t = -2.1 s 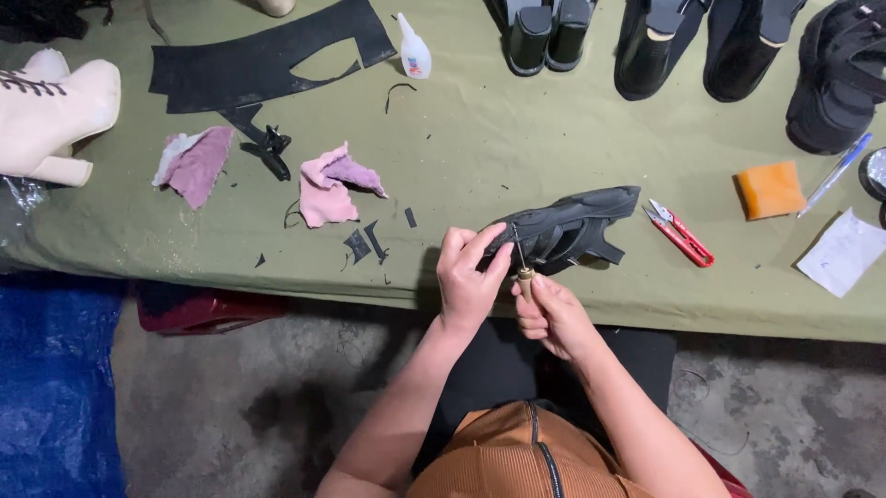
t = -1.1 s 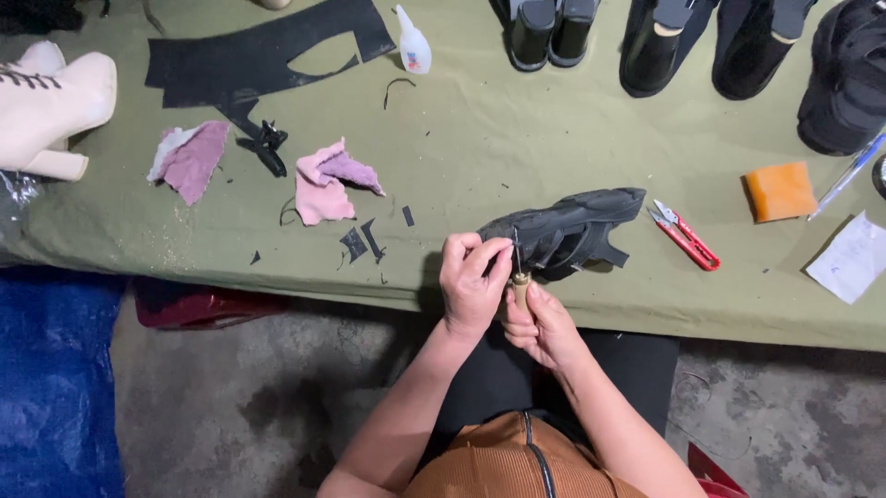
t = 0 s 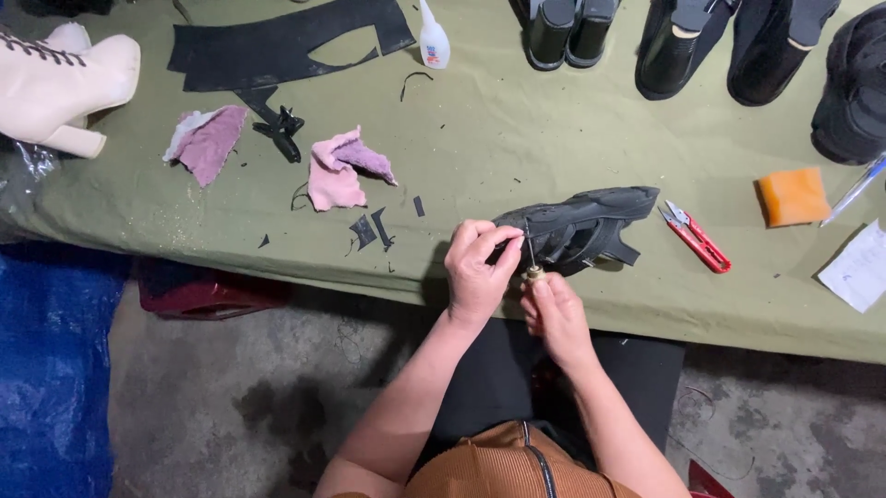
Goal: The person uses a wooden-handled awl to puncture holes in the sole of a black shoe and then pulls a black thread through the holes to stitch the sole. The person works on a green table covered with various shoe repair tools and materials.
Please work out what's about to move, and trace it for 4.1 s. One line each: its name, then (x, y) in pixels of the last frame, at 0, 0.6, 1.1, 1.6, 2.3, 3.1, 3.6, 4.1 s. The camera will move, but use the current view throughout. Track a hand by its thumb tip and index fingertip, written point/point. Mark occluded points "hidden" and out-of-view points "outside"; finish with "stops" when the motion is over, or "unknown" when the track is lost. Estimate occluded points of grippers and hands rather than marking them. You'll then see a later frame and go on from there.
right hand: (539, 281)/(526, 290) (537, 287)/(516, 295) (536, 292)/(544, 289) (539, 293)/(532, 293) (540, 294)/(524, 300) (541, 289)/(533, 292) (541, 286)/(520, 296) (541, 282)/(543, 280)

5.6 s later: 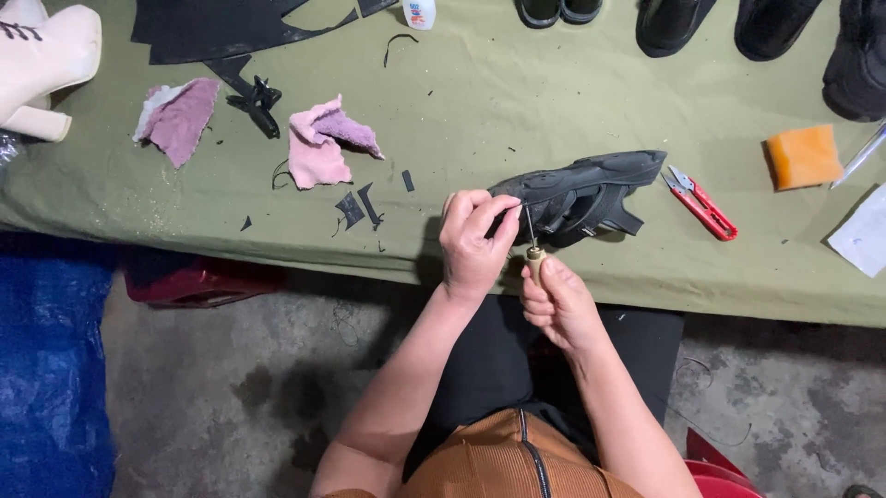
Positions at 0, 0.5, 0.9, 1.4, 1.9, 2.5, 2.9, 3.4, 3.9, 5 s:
left hand: (512, 205)/(513, 203) (512, 228)/(496, 196) (523, 205)/(511, 181) (524, 194)/(516, 181) (541, 202)/(509, 186) (522, 193)/(514, 194) (521, 192)/(515, 195) (522, 195)/(513, 185) stops
right hand: (546, 262)/(525, 272) (545, 261)/(528, 268) (543, 253)/(528, 260) (537, 252)/(540, 245) (536, 255)/(539, 246) (532, 253)/(542, 243) (546, 250)/(547, 234) (540, 252)/(546, 234) (542, 254)/(546, 236) (537, 255)/(553, 236)

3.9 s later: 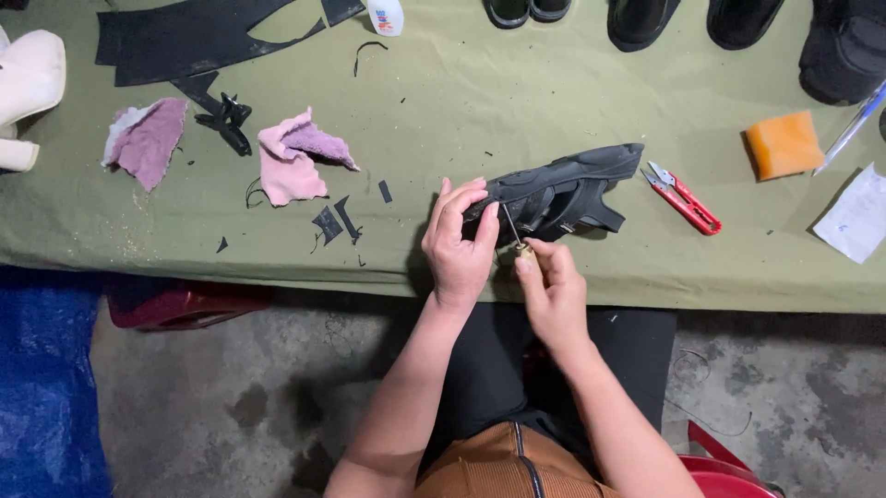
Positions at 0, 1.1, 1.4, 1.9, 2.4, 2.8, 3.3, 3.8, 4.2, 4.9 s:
right hand: (522, 261)/(526, 242) (518, 261)/(533, 242) (524, 263)/(522, 245) (524, 262)/(530, 243) (525, 261)/(522, 246) (536, 261)/(518, 252) (533, 264)/(539, 245) (532, 265)/(543, 234) (554, 258)/(536, 241) (555, 268)/(554, 245)

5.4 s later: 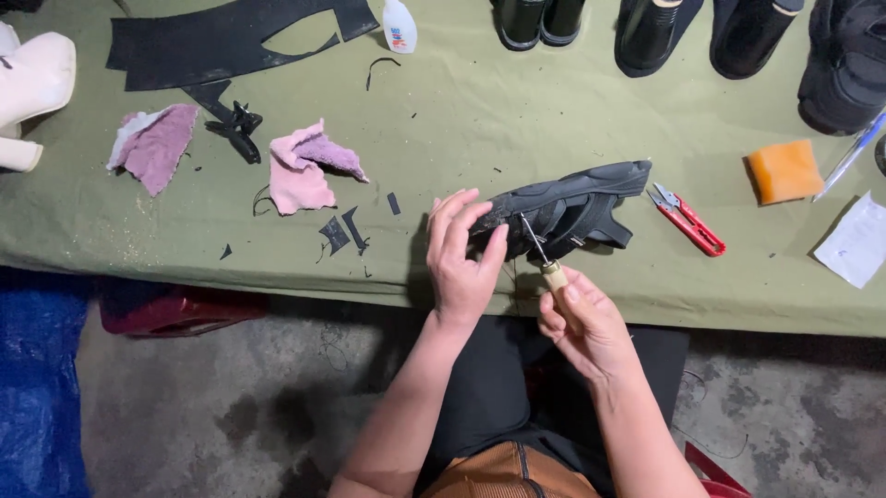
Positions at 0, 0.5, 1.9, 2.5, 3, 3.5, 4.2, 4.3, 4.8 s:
left hand: (508, 226)/(493, 210) (508, 223)/(507, 204) (491, 220)/(489, 203) (493, 216)/(499, 211) (506, 219)/(499, 199) (508, 220)/(499, 198) stops
right hand: (565, 289)/(547, 267) (570, 273)/(540, 283) (568, 280)/(531, 274) (571, 282)/(532, 274) (558, 289)/(541, 270) (548, 288)/(556, 264) (554, 292)/(548, 272) (559, 292)/(546, 274) (556, 290)/(558, 267)

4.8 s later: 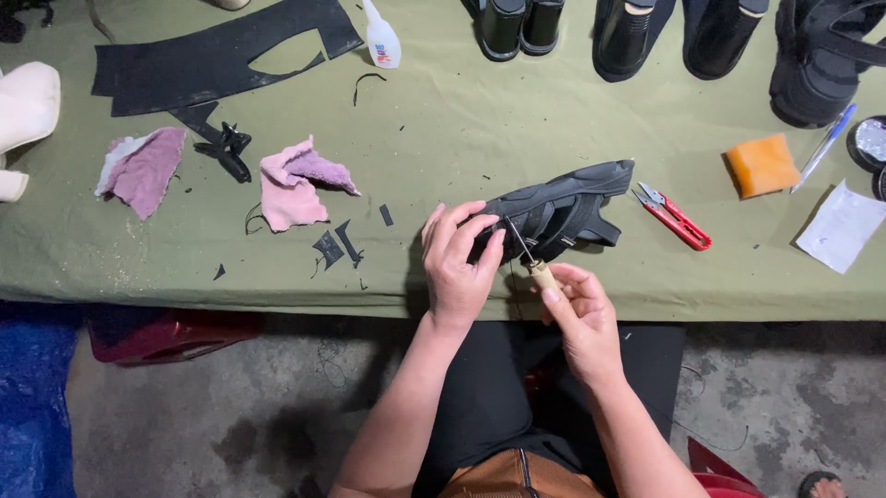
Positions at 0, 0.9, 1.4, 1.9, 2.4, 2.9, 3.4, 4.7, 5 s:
wooden-handled awl: (537, 267) (544, 270) (561, 278) (549, 284) (583, 271) (621, 183) (590, 156) (615, 149) (617, 148)
black stitching thread: (511, 278) (511, 278) (511, 278) (509, 277) (538, 262) (603, 267) (627, 286) (627, 299) (627, 300)
left hand: (502, 229)/(494, 219) (501, 230)/(493, 219) (499, 229)/(492, 218) (485, 229)/(483, 216) (483, 229)/(474, 207) (486, 227)/(477, 205) (494, 230)/(483, 203) stops
right hand: (550, 289)/(551, 266) (544, 294)/(563, 265) (550, 303)/(561, 279) (513, 285)/(522, 280) (544, 288)/(551, 280) (582, 197)/(588, 204) (572, 173)/(582, 174) (590, 166)/(595, 175) (593, 165)/(597, 174)

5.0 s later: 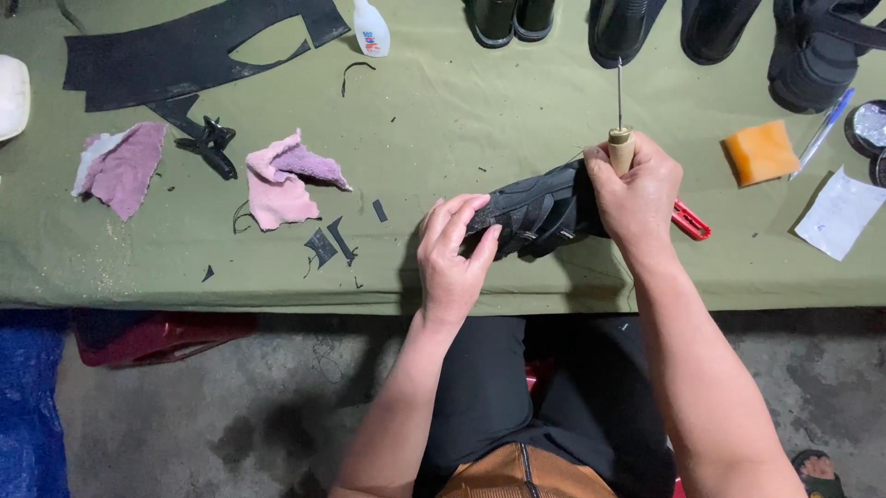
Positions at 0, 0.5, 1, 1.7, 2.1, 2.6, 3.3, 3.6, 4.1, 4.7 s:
black sandal: (550, 209) (550, 206) (546, 206) (546, 206) (546, 206) (559, 199) (561, 197) (561, 196) (561, 195) (554, 186)
wooden-handled awl: (620, 137) (653, 156) (566, 323) (632, 317) (569, 298) (543, 269) (540, 262) (540, 257) (542, 254) (534, 236)
black stitching thread: (630, 292) (633, 274) (543, 303) (464, 248) (457, 230) (516, 262) stops
left hand: (499, 225)/(487, 198) (499, 224)/(486, 197) (513, 303)/(487, 242) (396, 274)/(395, 238) (449, 235)/(432, 203) (504, 218)/(503, 187) (502, 212)/(504, 185) (499, 207)/(503, 182) (499, 205)/(502, 178) (492, 189)/(498, 161)
right hand: (595, 154)/(600, 164) (609, 168)/(613, 179) (538, 319)/(536, 318) (602, 324)/(607, 303) (573, 324)/(560, 288) (550, 288)/(542, 265) (545, 277)/(540, 257) (545, 276)/(543, 254) (544, 272)/(547, 249) (535, 255)/(540, 228)

